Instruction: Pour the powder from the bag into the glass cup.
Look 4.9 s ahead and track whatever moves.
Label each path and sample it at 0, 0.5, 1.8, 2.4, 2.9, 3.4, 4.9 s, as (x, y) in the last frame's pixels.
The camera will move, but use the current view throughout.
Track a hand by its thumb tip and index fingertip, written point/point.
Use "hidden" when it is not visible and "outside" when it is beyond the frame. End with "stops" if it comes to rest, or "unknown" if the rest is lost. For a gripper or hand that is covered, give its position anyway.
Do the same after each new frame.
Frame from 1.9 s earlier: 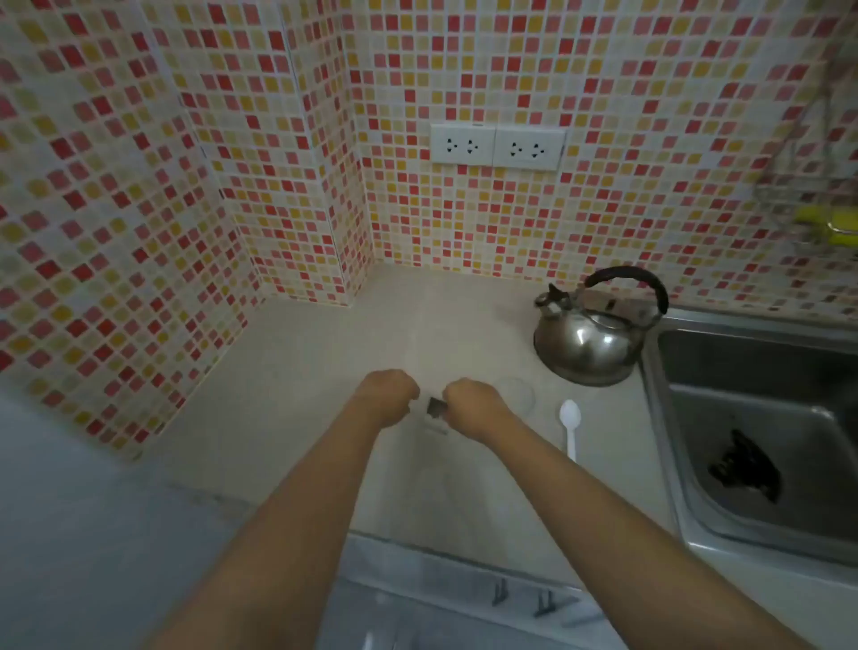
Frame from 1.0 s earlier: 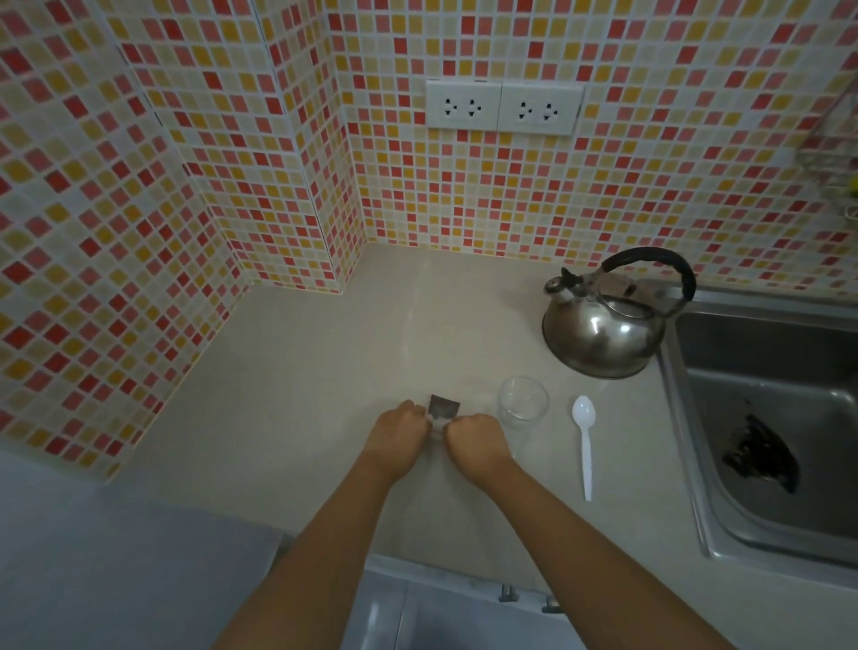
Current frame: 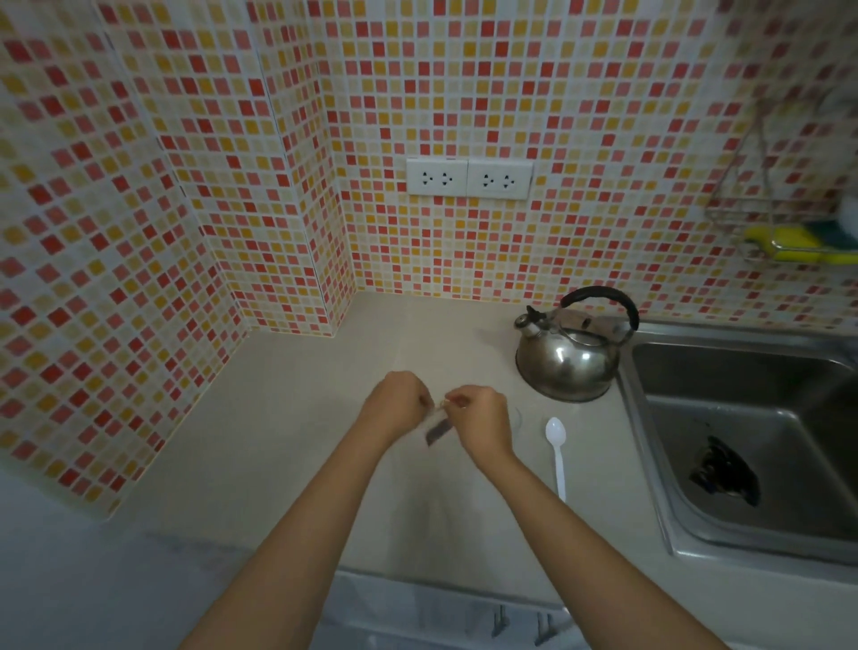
small clear plastic powder bag: (437, 425) (509, 410) (511, 394) (509, 390) (483, 387) (468, 392) (506, 402)
white plastic spoon: (558, 454) (558, 454) (558, 454) (558, 454) (560, 458) (568, 430) (560, 423)
left hand: (417, 408)/(425, 411) (509, 419)/(511, 419) (513, 394)/(520, 369) (526, 404)/(519, 366) (502, 394)/(490, 358) (498, 403)/(488, 364) (488, 410)/(498, 398)
right hand: (451, 406)/(445, 403) (509, 393)/(511, 408) (517, 389)/(524, 405) (531, 380)/(524, 387) (559, 459)/(572, 456) (571, 443)/(569, 443) (571, 428)/(557, 416)

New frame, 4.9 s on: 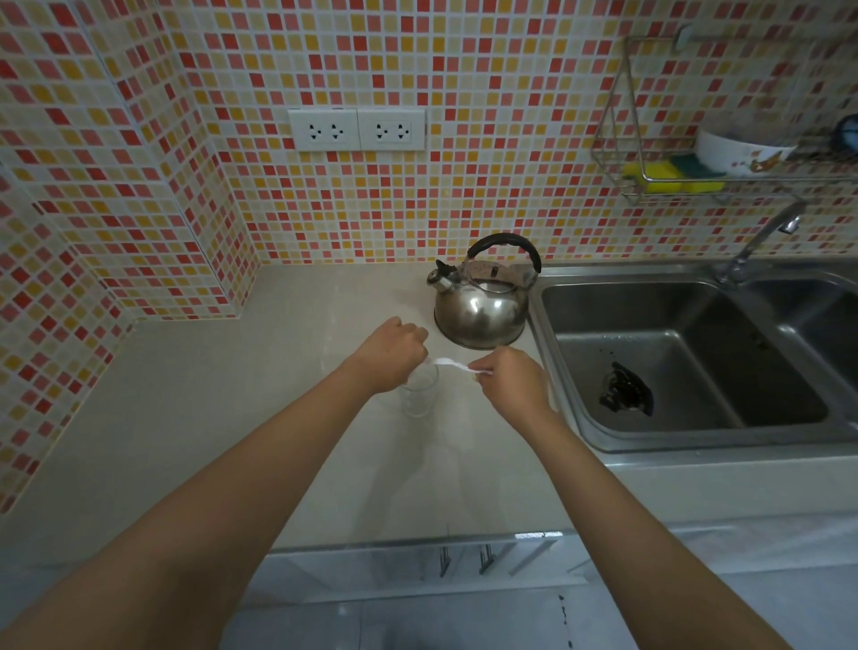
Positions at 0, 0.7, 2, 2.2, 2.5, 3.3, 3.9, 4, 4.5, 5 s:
small clear plastic powder bag: (421, 357) (434, 372) hidden hidden hidden (415, 365) (416, 362) (416, 367) (414, 366) (422, 347)
white plastic spoon: (471, 369) (475, 370) (488, 401) (482, 417) stops
left hand: (404, 367)/(413, 355) (413, 361)/(418, 354) (403, 373)/(409, 352) (400, 378)/(408, 348) (398, 379)/(404, 341) (412, 351)/(407, 336) (407, 351)/(407, 350) (408, 351)/(409, 350) (407, 343)/(408, 343) (412, 361)/(407, 352)
right hand: (483, 371)/(469, 362) (488, 369)/(467, 356) (482, 407)/(490, 413) (475, 424)/(488, 431) (474, 424)/(483, 429) (432, 348)/(430, 356) (427, 349)/(425, 350) (423, 349)/(420, 351) (426, 346)/(423, 347) (439, 337)/(438, 342)

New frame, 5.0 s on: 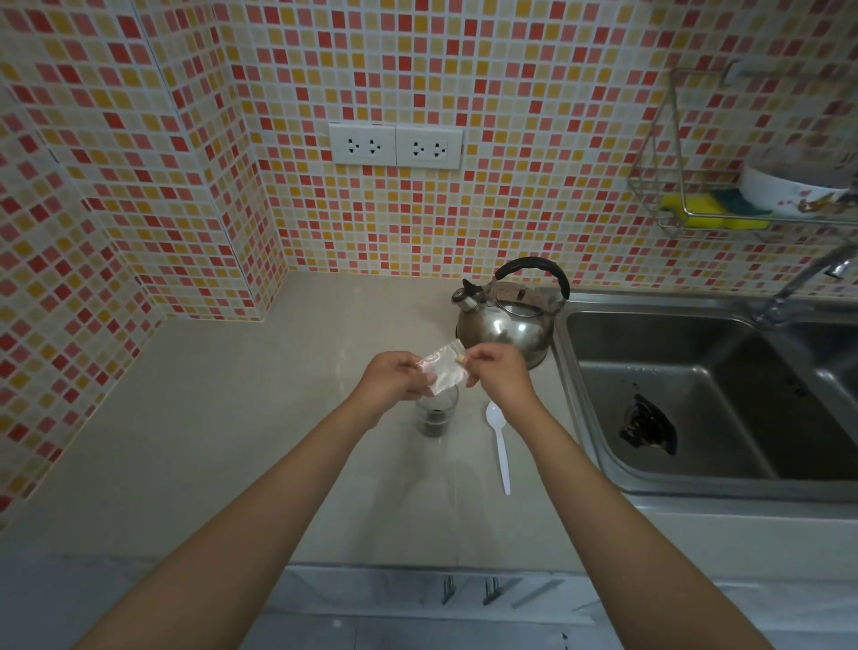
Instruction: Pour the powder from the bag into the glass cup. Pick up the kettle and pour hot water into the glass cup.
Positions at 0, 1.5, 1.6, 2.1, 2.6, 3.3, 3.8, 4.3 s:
small clear plastic powder bag: (444, 369) (353, 429) (352, 429) (363, 431) stops
steel kettle with black handle: (505, 324) (505, 324) (505, 324) (505, 324) (504, 328) (509, 329) (538, 356) (539, 394)
left hand: (433, 382)/(429, 372) (339, 432)/(341, 431) (338, 432)/(342, 426) (411, 326)/(411, 314) (466, 288)/(460, 274) (470, 287)/(466, 280) (487, 314)/(485, 300) (474, 357)/(473, 339)
right hand: (462, 359)/(461, 365) (380, 432)/(375, 426) (375, 434)/(371, 426) (463, 334)/(484, 310) (513, 287)/(517, 253) (509, 279)/(506, 263) (522, 298)/(511, 276) (506, 338)/(497, 317)

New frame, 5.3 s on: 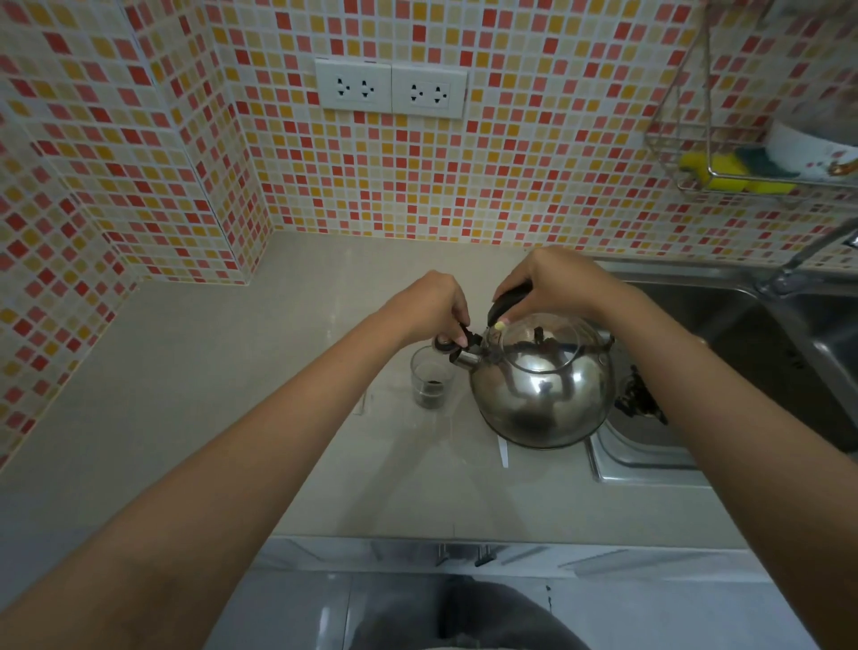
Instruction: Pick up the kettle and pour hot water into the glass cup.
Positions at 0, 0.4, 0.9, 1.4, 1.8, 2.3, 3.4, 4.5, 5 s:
steel kettle with black handle: (540, 377) (539, 377) (541, 377) (542, 375) (544, 374) (546, 376) (547, 379) (529, 294) (519, 285)
left hand: (465, 343)/(464, 323) (461, 344)/(461, 324) (462, 344)/(462, 324) (463, 340)/(463, 321) (464, 339)/(464, 321) (465, 341)/(465, 322) (466, 342)/(467, 322) (477, 261)/(472, 249) (470, 258)/(466, 249)
right hand: (499, 322)/(491, 306) (494, 324)/(487, 308) (494, 322)/(487, 308) (495, 319)/(489, 306) (496, 320)/(491, 307) (498, 321)/(493, 309) (501, 323)/(496, 310) (527, 252)/(523, 237) (518, 251)/(513, 234)

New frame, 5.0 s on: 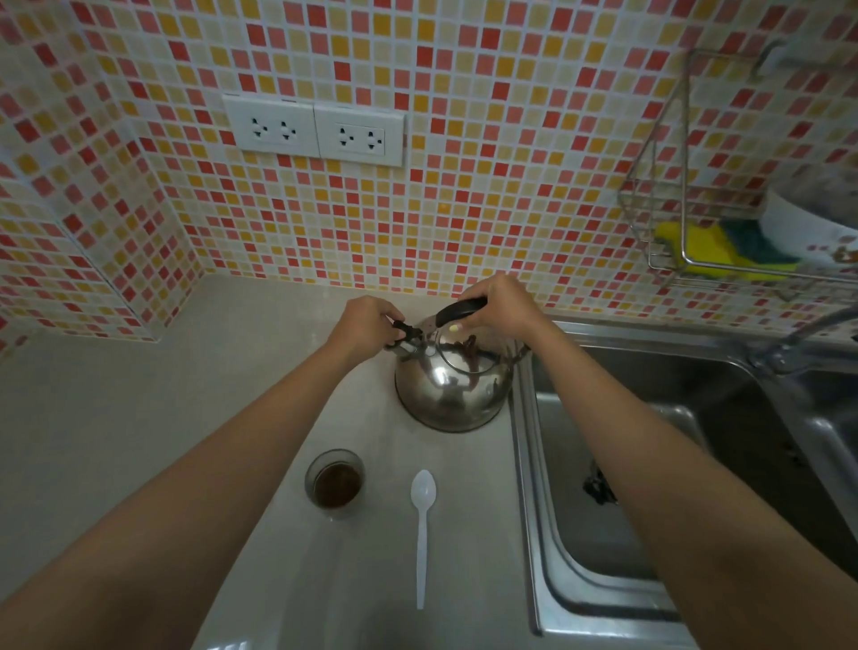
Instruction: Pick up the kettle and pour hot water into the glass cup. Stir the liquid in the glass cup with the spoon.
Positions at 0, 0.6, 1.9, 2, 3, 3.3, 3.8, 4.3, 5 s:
white plastic spoon: (422, 532) (422, 532) (442, 497) (454, 484) (374, 455) (364, 464) (375, 457) (374, 456) (371, 449)
steel kettle with black handle: (454, 373) (452, 371) (430, 385) stops
left hand: (400, 334)/(399, 321) (400, 333)/(395, 315) (336, 526)/(336, 455) (337, 525)/(335, 455) (334, 526)/(338, 460) (333, 525)/(337, 462) (332, 529)/(339, 464) (333, 528)/(338, 458) (331, 534)/(340, 466)
right hand: (456, 330)/(453, 308) (463, 320)/(460, 304) (434, 538)/(436, 544) (444, 505)/(440, 508) (346, 469)/(346, 480) (331, 475)/(328, 477) (353, 464)/(343, 475) (347, 464)/(343, 470) (342, 464)/(338, 464)

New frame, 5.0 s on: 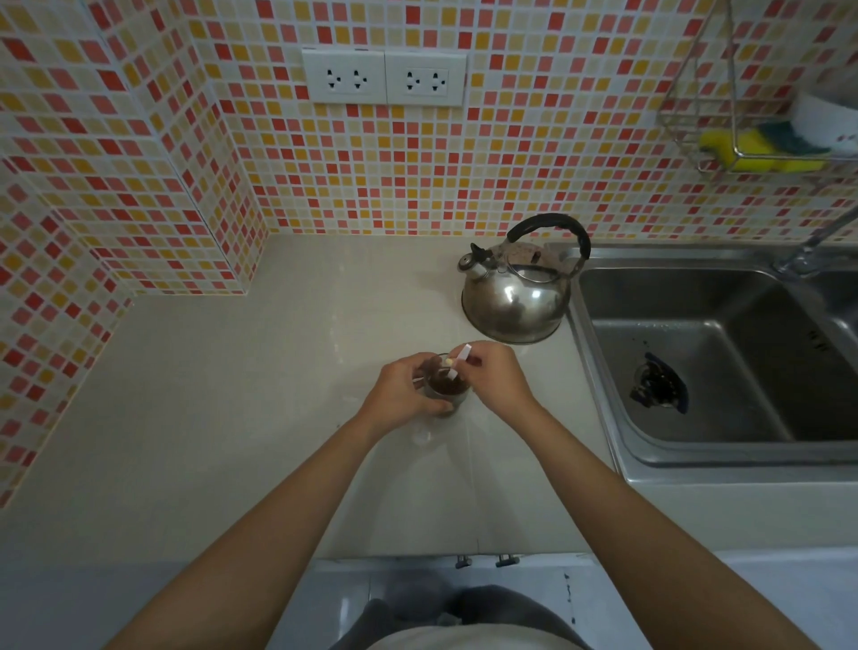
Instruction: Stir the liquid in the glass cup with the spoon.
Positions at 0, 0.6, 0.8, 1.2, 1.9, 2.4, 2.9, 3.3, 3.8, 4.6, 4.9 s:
right hand: (454, 360)/(448, 363) (451, 360)/(445, 361) (464, 359)/(461, 369) (453, 361)/(449, 366) (467, 360)/(459, 365) (463, 358)/(456, 360) (459, 358)/(454, 362) (463, 358)/(457, 360) (473, 352)/(468, 360) (466, 359)/(463, 367) (465, 360)/(463, 373)

